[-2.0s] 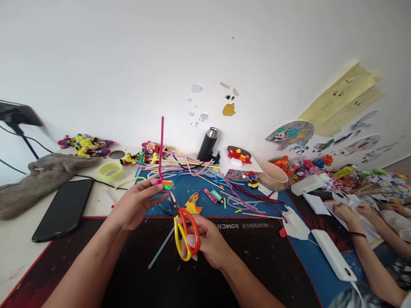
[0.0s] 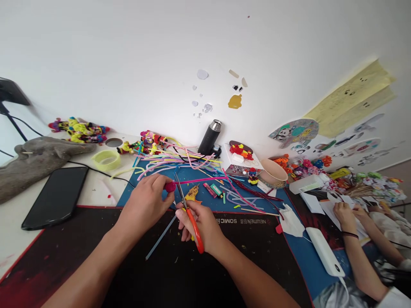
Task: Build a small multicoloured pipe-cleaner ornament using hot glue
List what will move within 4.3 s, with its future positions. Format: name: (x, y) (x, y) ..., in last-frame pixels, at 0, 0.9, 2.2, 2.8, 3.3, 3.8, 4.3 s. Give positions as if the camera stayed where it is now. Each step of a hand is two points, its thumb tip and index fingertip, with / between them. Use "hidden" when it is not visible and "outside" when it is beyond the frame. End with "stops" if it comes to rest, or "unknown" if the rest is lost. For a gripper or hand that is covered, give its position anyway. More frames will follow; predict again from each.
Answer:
scissors with red and yellow handles: (187, 210) (189, 208) (186, 208) (158, 231) (120, 237) (122, 231) (122, 231)
small multicoloured pipe-cleaner ornament: (170, 187) (171, 189) (167, 187) (160, 175) (159, 175) (165, 177) (170, 181)
left hand: (170, 189)/(171, 188) (170, 192)/(173, 190) (169, 192)/(169, 190) (165, 175)/(157, 174) (166, 176)/(157, 173) (171, 179)/(163, 177) (176, 183)/(168, 181)
right hand: (173, 212)/(172, 210) (174, 210)/(175, 209) (171, 207)/(175, 214) (149, 249)/(157, 229) (125, 231)/(126, 235) (189, 214)/(195, 200) (190, 211)/(193, 204)

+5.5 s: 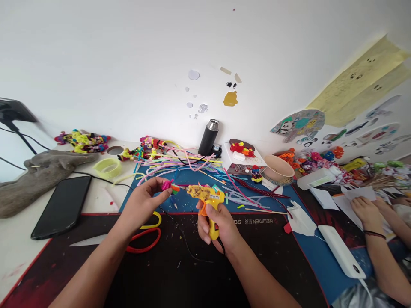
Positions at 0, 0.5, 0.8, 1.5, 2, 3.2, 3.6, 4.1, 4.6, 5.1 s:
small multicoloured pipe-cleaner ornament: (170, 187) (172, 189) (174, 190) stops
left hand: (177, 188)/(171, 186) (178, 191)/(172, 188) (180, 192)/(174, 190) stops
right hand: (207, 202)/(196, 207) (199, 201)/(191, 214) (197, 201)/(196, 219) (195, 201)/(196, 220) (195, 202)/(199, 226) (198, 201)/(201, 224) (198, 201)/(201, 223) (196, 201)/(201, 225) (195, 203)/(194, 221) (195, 203)/(193, 219)

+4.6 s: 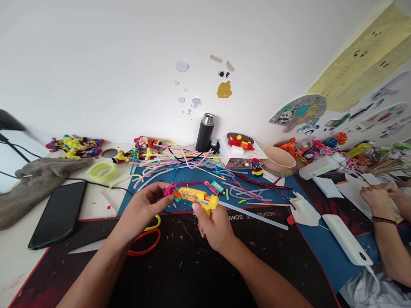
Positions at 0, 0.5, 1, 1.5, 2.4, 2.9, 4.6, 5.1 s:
yellow hot glue gun: (200, 198) (201, 198) (202, 198) (202, 199) (203, 198) (203, 199) (231, 192) (197, 211)
small multicoloured pipe-cleaner ornament: (171, 192) (172, 192) (172, 192) (172, 193) (173, 192) (172, 193) (92, 165) (156, 181)
left hand: (178, 194)/(173, 191) (177, 194)/(173, 191) (179, 196)/(174, 192) (179, 198)/(173, 194) (180, 195)/(174, 193) (180, 195)/(174, 194) (99, 166)/(91, 172) (158, 182)/(152, 183)
right hand: (192, 202)/(193, 220) (192, 203)/(192, 218) (193, 203)/(193, 219) (193, 203)/(198, 223) (194, 203)/(199, 223) (193, 203)/(193, 219) (225, 190)/(216, 200) (190, 220)/(195, 214)

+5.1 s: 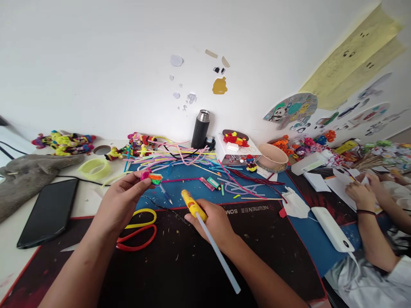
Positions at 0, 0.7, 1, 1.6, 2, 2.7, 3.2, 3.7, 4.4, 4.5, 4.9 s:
yellow hot glue gun: (193, 206) (187, 211) (185, 216) (183, 222) stops
small multicoloured pipe-cleaner ornament: (151, 177) (161, 183) (163, 183) (172, 189) (172, 190) (176, 192) (178, 192) stops
left hand: (153, 177)/(148, 179) (165, 184)/(159, 183) (166, 184)/(163, 182) (175, 189)/(171, 187) (176, 192)/(171, 189) (179, 190)/(174, 187) (180, 193)/(175, 189) (178, 196)/(175, 189) (177, 196)/(178, 192) stops
right hand: (186, 215)/(191, 209) (185, 220)/(189, 211) (184, 227)/(187, 212) (172, 206)/(176, 186) (166, 203)/(168, 185) (175, 198)/(175, 193) (177, 198)/(178, 195) (177, 200)/(179, 197) (178, 200)/(182, 198) stops

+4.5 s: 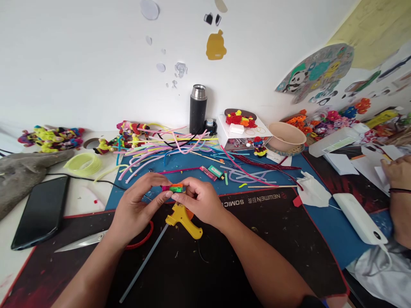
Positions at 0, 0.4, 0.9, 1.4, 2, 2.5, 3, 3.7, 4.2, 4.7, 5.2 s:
left hand: (170, 191)/(171, 188) (170, 192)/(172, 190) (173, 195)/(175, 189) (172, 194)/(176, 191) (174, 194)/(175, 191) (175, 194)/(174, 189) (173, 193)/(174, 192) (172, 192)/(175, 194) (173, 195)/(177, 197) stops
right hand: (171, 196)/(177, 194) (170, 196)/(177, 194) (175, 188)/(181, 194) (173, 189)/(178, 188) (176, 186)/(179, 189) (176, 185)/(179, 189) (176, 184)/(178, 189) (179, 183)/(177, 188) stops

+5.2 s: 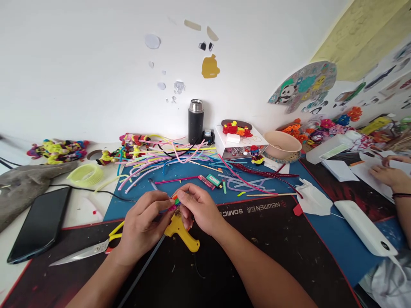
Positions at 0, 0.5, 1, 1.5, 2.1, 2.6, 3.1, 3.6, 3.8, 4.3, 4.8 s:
left hand: (170, 204)/(174, 207) (170, 206)/(178, 208) (170, 206)/(177, 206) (170, 204)/(175, 207) (174, 198)/(175, 193) (173, 198)/(170, 200) (176, 205)/(174, 197) (175, 205)/(174, 196) (176, 205)/(175, 201) (174, 202)/(170, 196) (175, 202)/(171, 198)

